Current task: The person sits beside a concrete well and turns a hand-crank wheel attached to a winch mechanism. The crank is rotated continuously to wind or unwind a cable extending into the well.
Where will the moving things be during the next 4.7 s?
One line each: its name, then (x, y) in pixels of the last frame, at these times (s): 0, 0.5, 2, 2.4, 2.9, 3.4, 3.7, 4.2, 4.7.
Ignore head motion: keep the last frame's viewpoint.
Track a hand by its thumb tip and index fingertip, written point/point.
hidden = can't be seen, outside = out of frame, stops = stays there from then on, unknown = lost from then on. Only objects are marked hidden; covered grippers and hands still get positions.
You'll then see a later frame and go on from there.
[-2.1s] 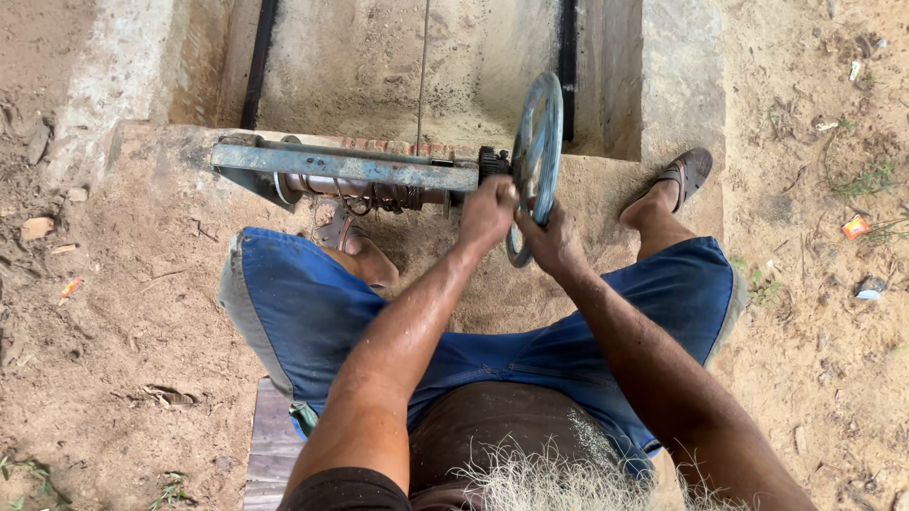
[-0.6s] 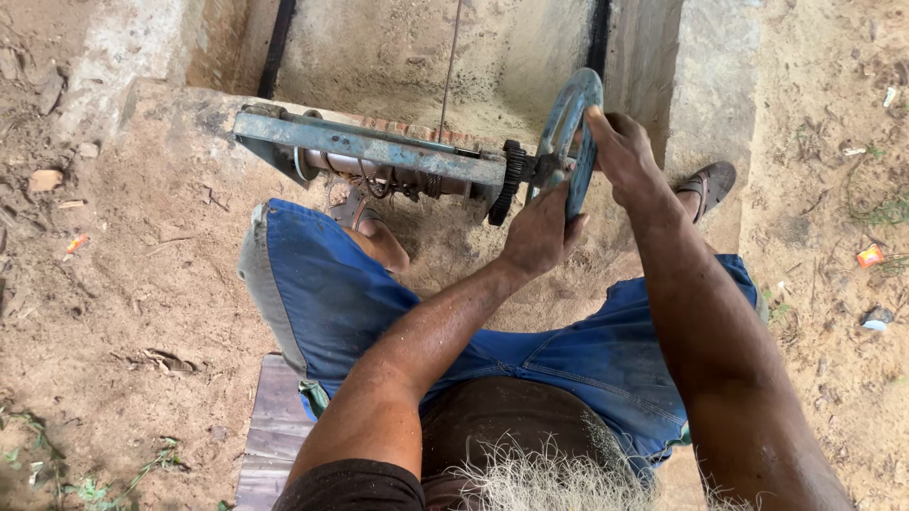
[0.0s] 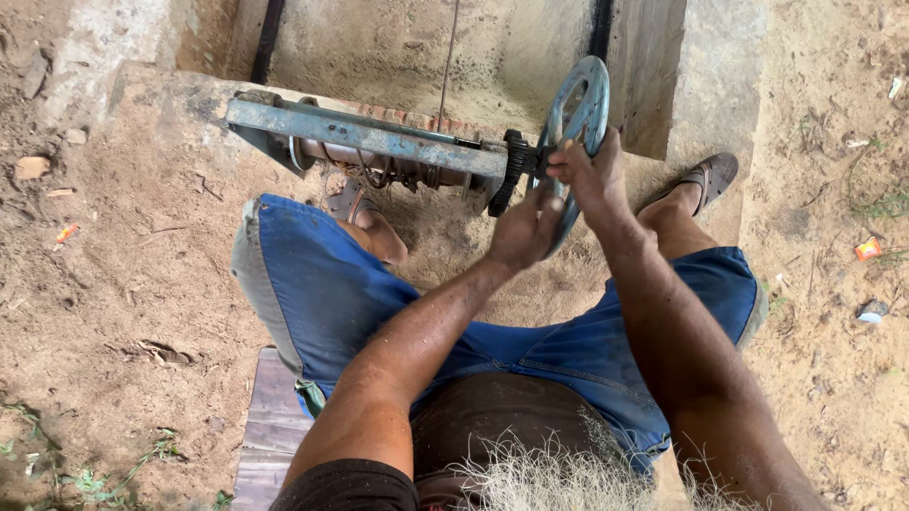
blue metal crank wheel: (568, 150) (570, 156) (569, 150) (568, 158) (566, 157) (565, 156) (565, 155) (562, 157) (568, 173)
left hand: (557, 198)/(549, 182) (591, 108)/(574, 104) (574, 219)/(568, 200) (542, 156)/(538, 151) (617, 106)/(579, 105) (595, 173)/(572, 150) (572, 230)/(558, 206) (535, 262)/(541, 243) (595, 125)/(584, 128)
right hand: (574, 144)/(584, 136) (557, 192)/(571, 179) (575, 133)/(573, 131) (559, 182)/(570, 175) (532, 244)/(547, 230) (602, 195)/(599, 199) (588, 116)/(585, 135) (566, 166)/(565, 176) (540, 234)/(550, 236)

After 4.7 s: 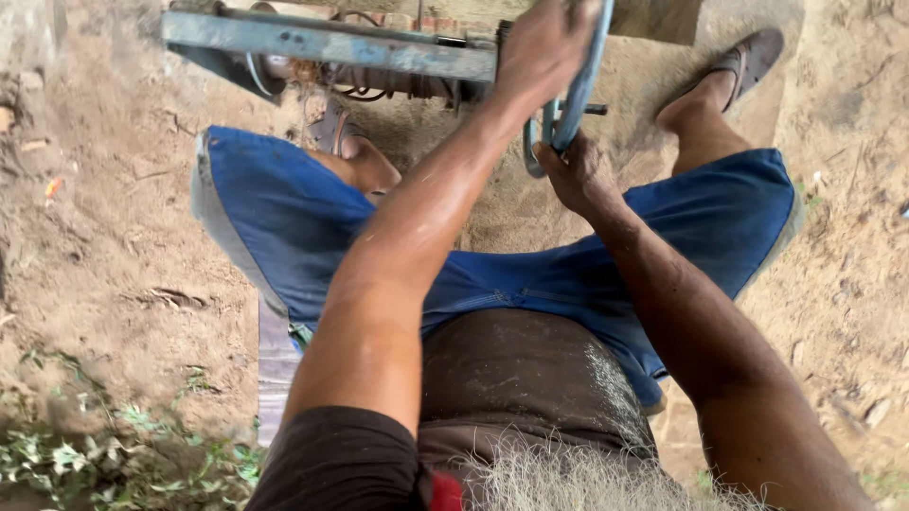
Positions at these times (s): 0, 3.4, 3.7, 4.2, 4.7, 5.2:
blue metal crank wheel: (571, 71) (566, 60) (564, 58) (566, 40) stops
left hand: (601, 3)/(589, 9) (569, 148)/(553, 109) (553, 137)/(548, 130) (539, 29)/(532, 21) outside (585, 89)/(557, 56)
right hand: (540, 148)/(553, 149) outside/(596, 1) (574, 6)/(594, 8) (543, 110)/(570, 99) (532, 157)/(550, 153) (604, 111)/(599, 118)

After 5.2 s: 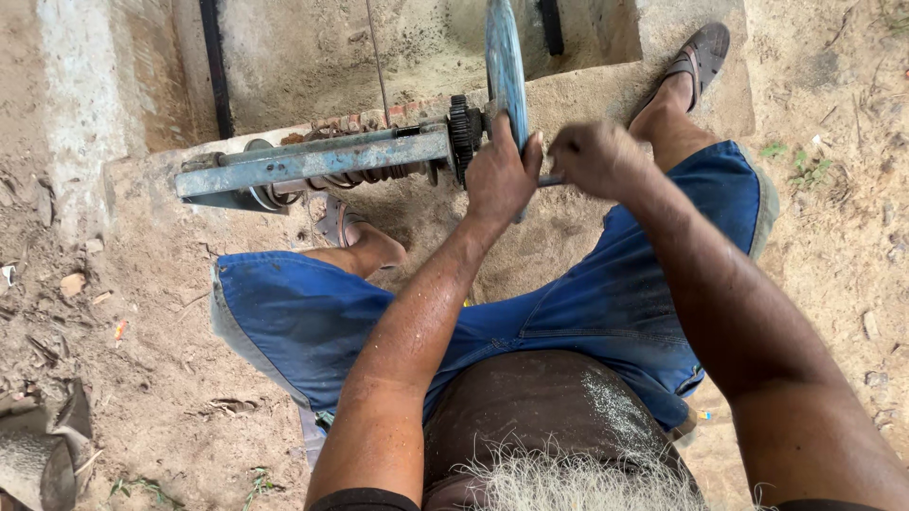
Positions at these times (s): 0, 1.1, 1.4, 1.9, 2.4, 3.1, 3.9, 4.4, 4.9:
left hand: (536, 135)/(504, 114) (482, 166)/(488, 166) (500, 66)/(485, 63) (534, 79)/(507, 71) (538, 127)/(502, 100) (541, 181)/(517, 150) (482, 101)/(479, 93) (539, 39)/(504, 31) (545, 99)/(509, 76)
right hand: (556, 151)/(556, 156) (494, 145)/(505, 125) (495, 181)/(506, 141) (529, 149)/(514, 148) (562, 44)/(533, 75) (502, 62)/(512, 57) (508, 124)/(516, 114) (504, 160)/(512, 143) (594, 78)/(547, 110)

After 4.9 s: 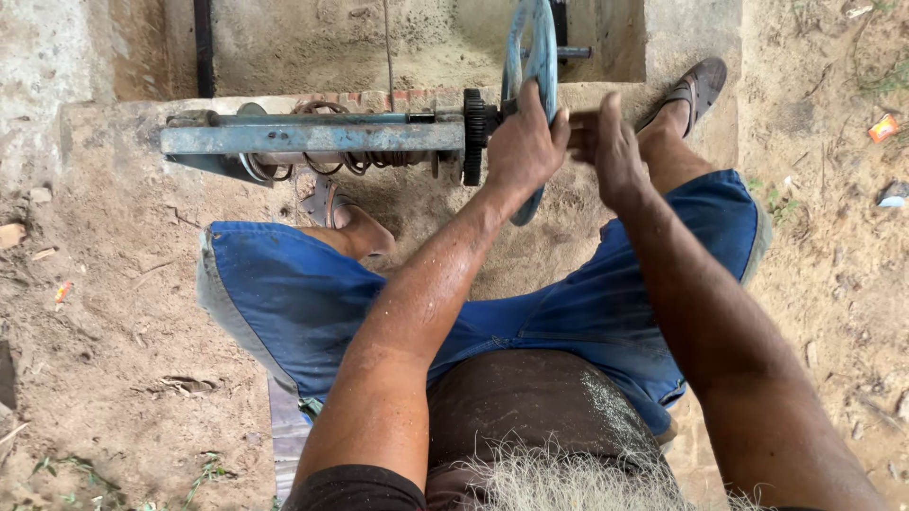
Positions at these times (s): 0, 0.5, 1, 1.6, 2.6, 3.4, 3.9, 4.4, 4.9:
left hand: (565, 106)/(531, 77) (553, 183)/(531, 154) (511, 206)/(512, 204) (543, 31)/(518, 53) (539, 183)/(517, 148) (527, 25)/(511, 32) (545, 75)/(521, 75) (543, 173)/(518, 139) (529, 223)/(517, 206)
right hand: (619, 92)/(563, 117) (516, 46)/(521, 55) (521, 116)/(539, 101) (504, 189)/(525, 180) (522, 61)/(544, 46) (506, 188)/(520, 184) (526, 211)/(519, 196) (536, 40)/(540, 52) (518, 93)/(519, 99)

